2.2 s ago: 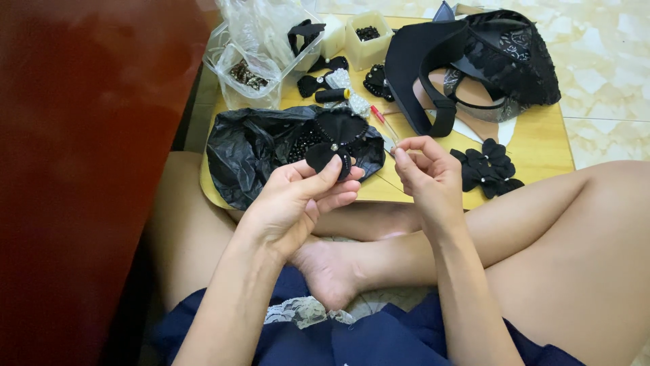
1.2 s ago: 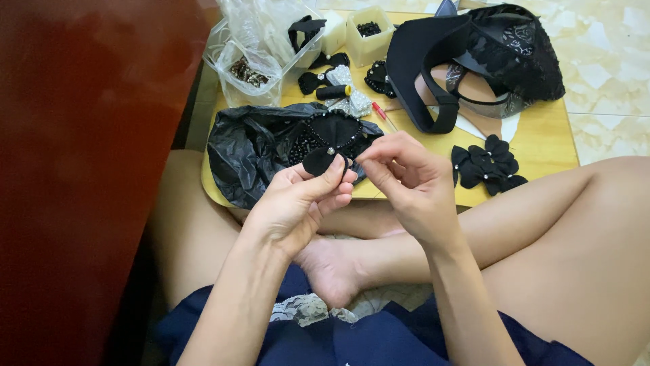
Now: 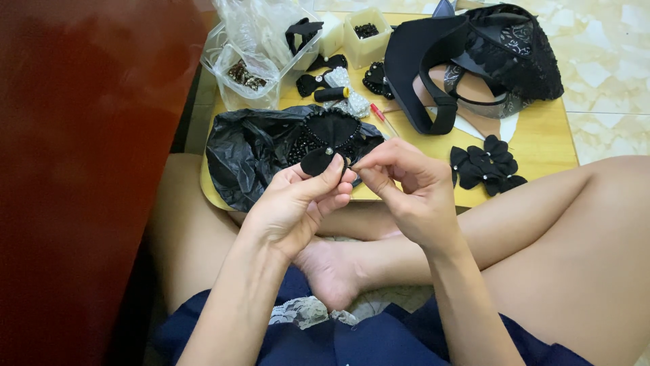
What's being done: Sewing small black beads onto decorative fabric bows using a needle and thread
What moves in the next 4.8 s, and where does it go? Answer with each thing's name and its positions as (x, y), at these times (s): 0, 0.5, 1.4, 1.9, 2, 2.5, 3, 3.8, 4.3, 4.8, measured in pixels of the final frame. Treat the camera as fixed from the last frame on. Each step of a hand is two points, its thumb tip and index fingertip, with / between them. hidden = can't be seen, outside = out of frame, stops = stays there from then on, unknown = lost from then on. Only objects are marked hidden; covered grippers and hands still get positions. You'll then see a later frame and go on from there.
black fabric bow with beaded edge: (329, 149) (328, 150) (332, 152) (333, 153) (332, 153) (329, 151) (322, 154) (339, 164) (330, 157) (322, 152)
left hand: (341, 159)/(345, 168) (340, 159)/(345, 169) (344, 161)/(352, 170) (345, 163)/(353, 170) (343, 162)/(350, 169) (340, 160)/(348, 165) (331, 166)/(339, 172) (347, 176)/(352, 180) (339, 171)/(344, 172) (332, 165)/(338, 171)
right hand: (356, 166)/(353, 165) (357, 166)/(353, 164) (356, 169)/(354, 166) (352, 171)/(352, 166) (349, 171)/(350, 164) (344, 170)/(350, 159) (378, 149)/(361, 148) (359, 177)/(361, 179) (358, 172)/(357, 177) (344, 182)/(345, 189)

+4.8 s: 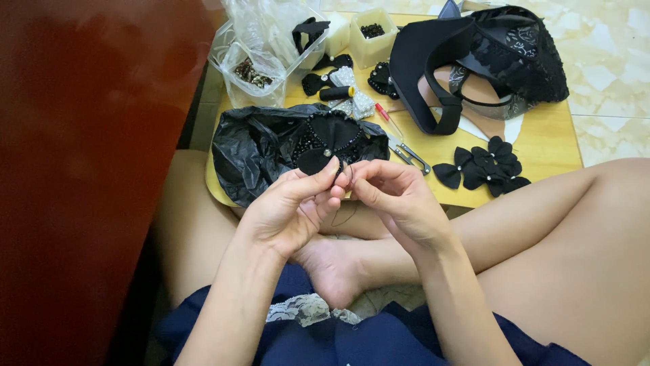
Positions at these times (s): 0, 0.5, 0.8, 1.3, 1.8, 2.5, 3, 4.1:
black fabric bow with beaded edge: (327, 151) (340, 160) (340, 163) (343, 165) (293, 172) (290, 170) (284, 169) (305, 164)
sewing needle with black thread: (348, 175) (356, 171) (378, 163) (416, 148) (455, 133) (443, 135) (442, 136) (335, 179)
left hand: (337, 164)/(343, 171) (348, 174)/(354, 177) (349, 175)/(350, 179) (351, 174)/(349, 175) (303, 180)/(300, 176) (294, 179)/(292, 176) (292, 177)/(291, 177) (320, 169)/(324, 171)
right hand: (349, 181)/(350, 188) (357, 177)/(361, 180) (349, 179)/(368, 152) (358, 166)/(365, 167) (466, 129)/(457, 135) (454, 130)/(442, 138) (454, 130)/(443, 137) (345, 185)/(339, 179)

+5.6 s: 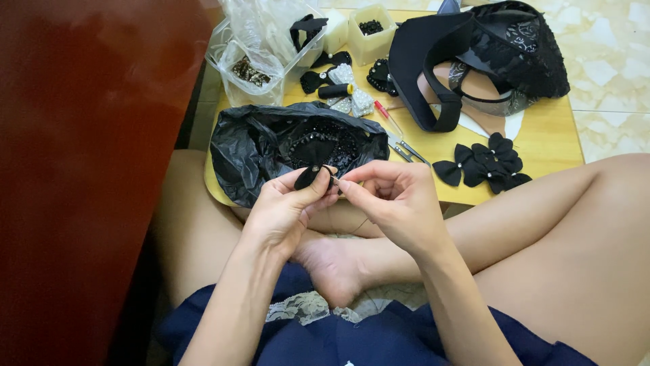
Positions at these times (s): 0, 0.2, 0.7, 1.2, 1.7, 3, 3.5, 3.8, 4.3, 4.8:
sewing needle with black thread: (335, 180) (334, 175) (337, 171) (336, 171) (339, 170) (342, 171) (341, 167) (340, 165) stops
left hand: (330, 169)/(330, 170) (328, 166)/(328, 167) (328, 162)/(329, 163) (332, 161)/(331, 165) (336, 163)/(333, 165) (337, 162)/(337, 166) (335, 162)/(335, 166) (341, 164)/(339, 164) (329, 168)/(321, 153) (331, 164)/(322, 151)
right hand: (347, 187)/(339, 178) (346, 185)/(337, 177) (341, 180)/(337, 176) (343, 181)/(337, 177) (339, 177)/(338, 179) (344, 169)/(343, 176) stops

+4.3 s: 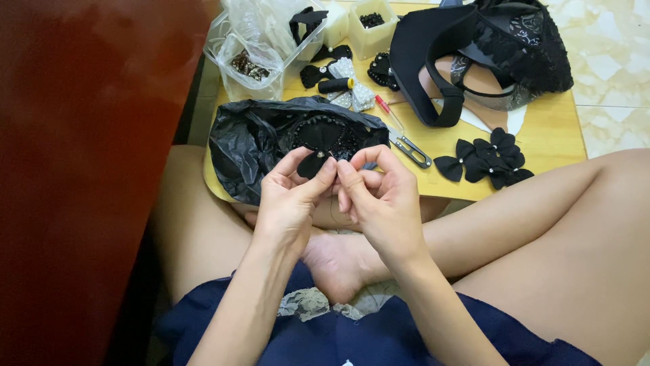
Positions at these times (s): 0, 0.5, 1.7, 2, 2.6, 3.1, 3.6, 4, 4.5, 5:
black fabric bow with beaded edge: (320, 153) (321, 153) (333, 163) (339, 170) (346, 193) (349, 190) (344, 189) (338, 185) (349, 211) (347, 222)
sewing needle with black thread: (334, 159) (336, 159) (346, 186) (389, 164) (474, 120) (472, 122) (474, 118) (472, 123) (474, 122) (457, 123)
left hand: (328, 164)/(320, 149) (331, 160)/(321, 148) (340, 177)/(343, 172) (345, 183)/(346, 177) (348, 208)/(350, 202) (355, 203)/(354, 205) (351, 200)/(350, 200) (354, 194)/(350, 197) (364, 223)/(360, 224) (358, 244)/(359, 230)
right hand: (341, 163)/(345, 167) (342, 162)/(344, 166) (354, 170)/(345, 163) (390, 148)/(388, 147) (486, 117)/(476, 127) (480, 118)/(470, 128) (479, 118)/(468, 129) (472, 121)/(463, 131) (483, 118)/(473, 126) (463, 118)/(455, 127)

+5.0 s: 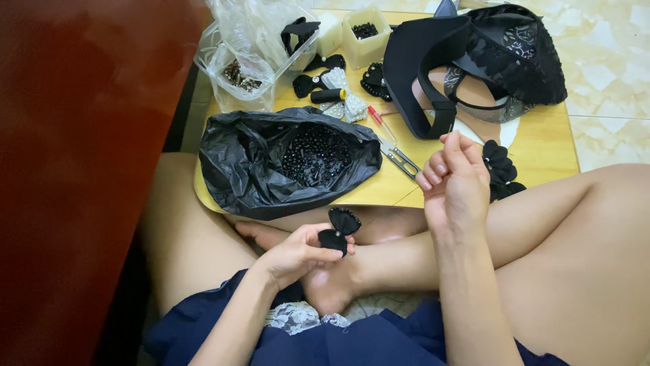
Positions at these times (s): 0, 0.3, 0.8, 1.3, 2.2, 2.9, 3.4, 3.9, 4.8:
sewing needle with black thread: (448, 134) (434, 137) (437, 132) (421, 137) (427, 137) (424, 137) (443, 133) (436, 137) (420, 132)
left hand: (349, 254)/(350, 240) (348, 244)/(347, 247) (346, 246)/(345, 248) (341, 239)/(343, 242) (341, 238)/(341, 243) (343, 237)/(341, 243) stops
right hand: (454, 130)/(446, 138) (442, 132)/(433, 142) (442, 131)/(433, 141) (424, 136)/(417, 146) (432, 137)/(424, 146) (428, 136)/(420, 146) (449, 133)/(441, 141) (442, 136)/(433, 144) (423, 132)/(412, 148)

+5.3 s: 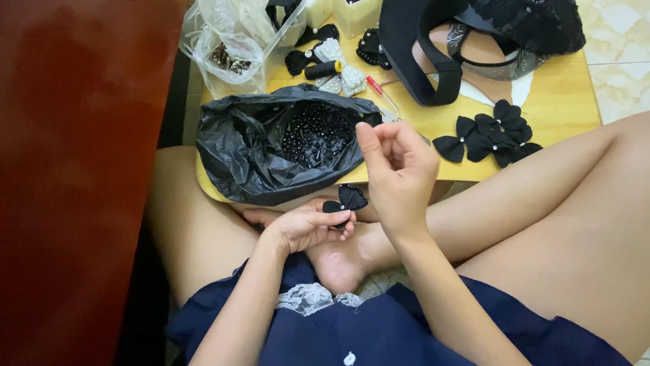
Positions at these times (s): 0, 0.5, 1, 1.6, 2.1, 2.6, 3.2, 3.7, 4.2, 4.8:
black fabric bow with beaded edge: (343, 205) (341, 206) (341, 205) (338, 206) (345, 209) (346, 212) (347, 212) (332, 212) (324, 207) (325, 204)
sewing needle with black thread: hidden hidden hidden hidden hidden hidden hidden (385, 134) (377, 144) (379, 144)
left hand: (351, 213)/(351, 220) (350, 213)/(351, 220) (350, 213)/(350, 220) (350, 212)/(350, 220) (353, 219)/(352, 225) (355, 226)/(353, 230) (356, 226)/(356, 230) (351, 217)/(340, 235) (319, 202)/(326, 216) (317, 200)/(330, 212)
right hand: (362, 124)/(364, 138) (362, 129)/(365, 145) (348, 133)/(353, 149) (336, 141)/(338, 155) (428, 113)/(417, 130) (428, 117)/(420, 133) (423, 119)/(417, 135) (393, 136)/(388, 146) (383, 148)/(378, 146) (385, 145)/(379, 144)

